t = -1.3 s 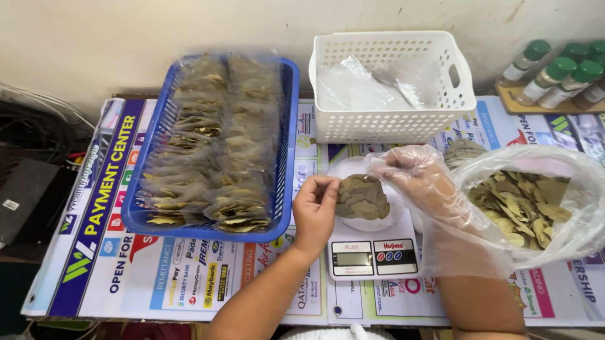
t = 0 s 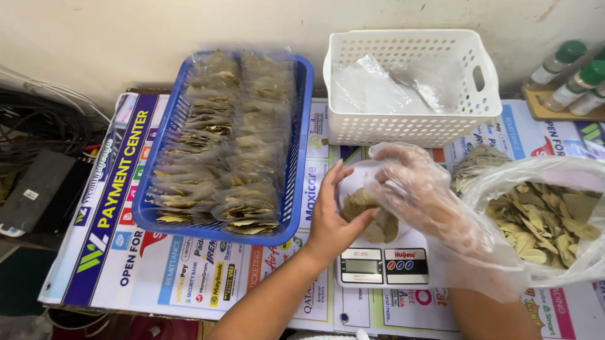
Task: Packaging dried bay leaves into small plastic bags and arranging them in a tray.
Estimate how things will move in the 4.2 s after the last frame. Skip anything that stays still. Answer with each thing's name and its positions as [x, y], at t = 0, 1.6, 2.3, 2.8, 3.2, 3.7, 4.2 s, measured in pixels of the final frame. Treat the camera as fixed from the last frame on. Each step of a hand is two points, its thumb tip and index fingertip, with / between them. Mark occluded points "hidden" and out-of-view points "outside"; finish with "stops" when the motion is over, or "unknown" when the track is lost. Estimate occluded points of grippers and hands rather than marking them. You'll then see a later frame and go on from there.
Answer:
small clear bag of bay leaves: [371, 213] [227, 77] [218, 78] hidden hidden hidden hidden
left hand: [377, 213]/[338, 166] [232, 120]/[229, 104] [224, 112]/[229, 102] [244, 107]/[225, 69] [255, 96]/[228, 56] [369, 78]/[367, 61] [349, 63]/[356, 62]
right hand: [381, 189]/[377, 181] [242, 64]/[247, 76] [246, 88]/[249, 87] [238, 84]/[251, 76] [332, 46]/[346, 43] [506, 231]/[506, 225] [523, 229]/[532, 223]

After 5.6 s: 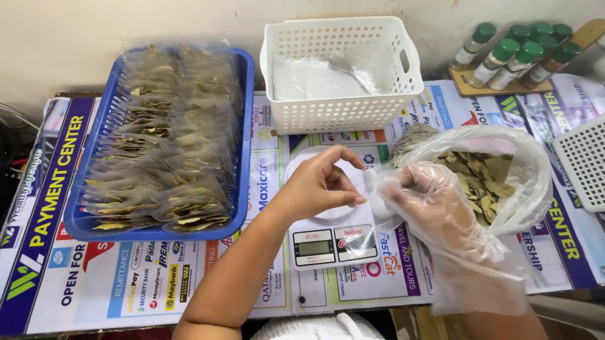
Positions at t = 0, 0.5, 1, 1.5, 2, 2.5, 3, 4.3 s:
small clear bag for bay leaves: [367, 206] [354, 172] [353, 165] [400, 179] [431, 178] [435, 183] [435, 175] [431, 167]
handful of dried bay leaves: hidden hidden hidden [504, 163] [531, 138] [520, 130] [506, 147] hidden
left hand: [360, 201]/[360, 167] [352, 175]/[337, 161] [336, 167]/[321, 158] [379, 175]/[362, 162] [406, 174]/[384, 157] [414, 179]/[396, 160] [414, 171]/[396, 153] [393, 160]/[403, 146]
right hand: [382, 188]/[395, 196] [435, 149]/[442, 174] [458, 182]/[473, 169] [491, 170]/[488, 157] [543, 130]/[552, 130] [511, 139]/[520, 130] [496, 158]/[511, 152] [476, 159]/[467, 153]

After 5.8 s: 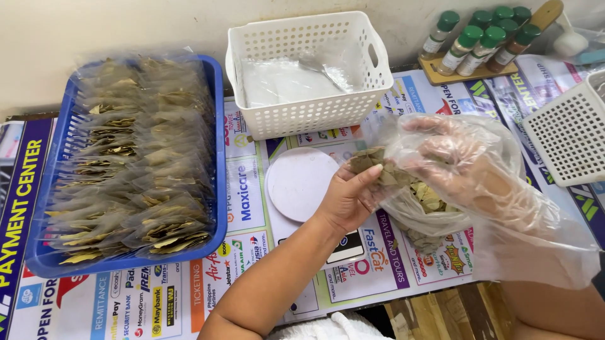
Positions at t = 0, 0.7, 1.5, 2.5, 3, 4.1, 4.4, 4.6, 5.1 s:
small clear bag for bay leaves: [386, 166] [369, 164] [393, 175] [403, 171] [391, 172] [380, 173] [397, 177] stops
handful of dried bay leaves: hidden [415, 182] [488, 140] hidden hidden hidden hidden hidden hidden
small bunch of dried bay leaves: hidden hidden hidden hidden hidden [478, 147] [485, 139] [460, 147] [471, 157]
left hand: [379, 171]/[381, 155] [355, 158]/[353, 145] [375, 166]/[378, 168] [390, 172]/[398, 160] [401, 185]/[401, 165] [378, 177]/[372, 163] [396, 183]/[391, 170] [400, 181]/[395, 165] [398, 180]/[395, 164]
right hand: [409, 166]/[407, 129] [405, 193]/[405, 178] [493, 145]/[481, 138] [458, 152]/[423, 154] [439, 166]/[410, 142] [469, 156]/[470, 161] [477, 142]/[493, 147] [471, 152]/[478, 148] [470, 158]/[478, 161]

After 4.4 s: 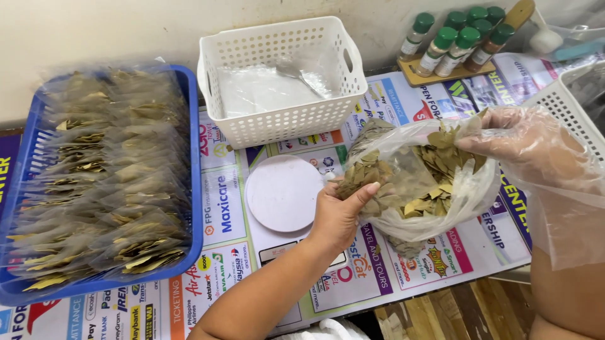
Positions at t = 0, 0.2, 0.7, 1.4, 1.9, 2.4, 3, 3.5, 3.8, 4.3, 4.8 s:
small clear bag for bay leaves: [373, 181] [378, 178] [374, 179] [383, 177] [390, 171] [376, 169] [321, 185] [275, 192] [282, 198] stops
small bunch of dried bay leaves: [461, 139] [437, 148] [447, 158] hidden hidden hidden hidden hidden hidden hidden hidden
left hand: [375, 186]/[371, 173] [378, 184]/[374, 168] [376, 184]/[374, 167] [379, 182]/[373, 165] [386, 174]/[379, 156] [379, 177]/[371, 158] [310, 199]/[303, 177] [267, 194]/[259, 173] [264, 204]/[241, 179] [279, 218]/[232, 181] [302, 240]/[237, 178]
right hand: [454, 143]/[470, 147] [447, 153]/[454, 149] [445, 160]/[454, 162] [429, 157]/[429, 162] [461, 153]/[452, 150] [424, 170]/[415, 164] [349, 167]/[353, 157] [290, 170]/[287, 156] [292, 172]/[295, 163] [311, 139]/[317, 130] [283, 169]/[298, 142]

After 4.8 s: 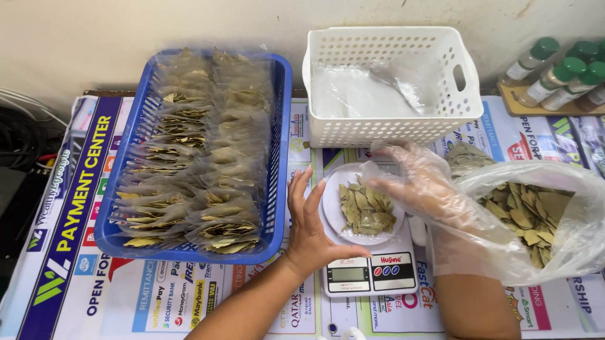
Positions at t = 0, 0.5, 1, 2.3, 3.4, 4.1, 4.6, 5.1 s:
small clear bag for bay leaves: [365, 208] [358, 219] [361, 231] [175, 26] [189, 81] hidden hidden hidden
empty small clear plastic bag: hidden hidden hidden hidden hidden [378, 97] [396, 68] [456, 167]
left hand: [373, 256]/[324, 181] [359, 234]/[344, 198] [351, 243]/[333, 216] [207, 119]/[202, 96] [177, 81]/[184, 75] [216, 74]/[191, 39] [236, 53]/[235, 15] [445, 163]/[428, 158]
right hand: [364, 179]/[379, 153] [359, 217]/[371, 207] [395, 241]/[358, 213] [183, 18]/[202, 24] [178, 59]/[200, 64] [385, 103]/[372, 79] [389, 58]/[396, 55] [476, 165]/[487, 174]

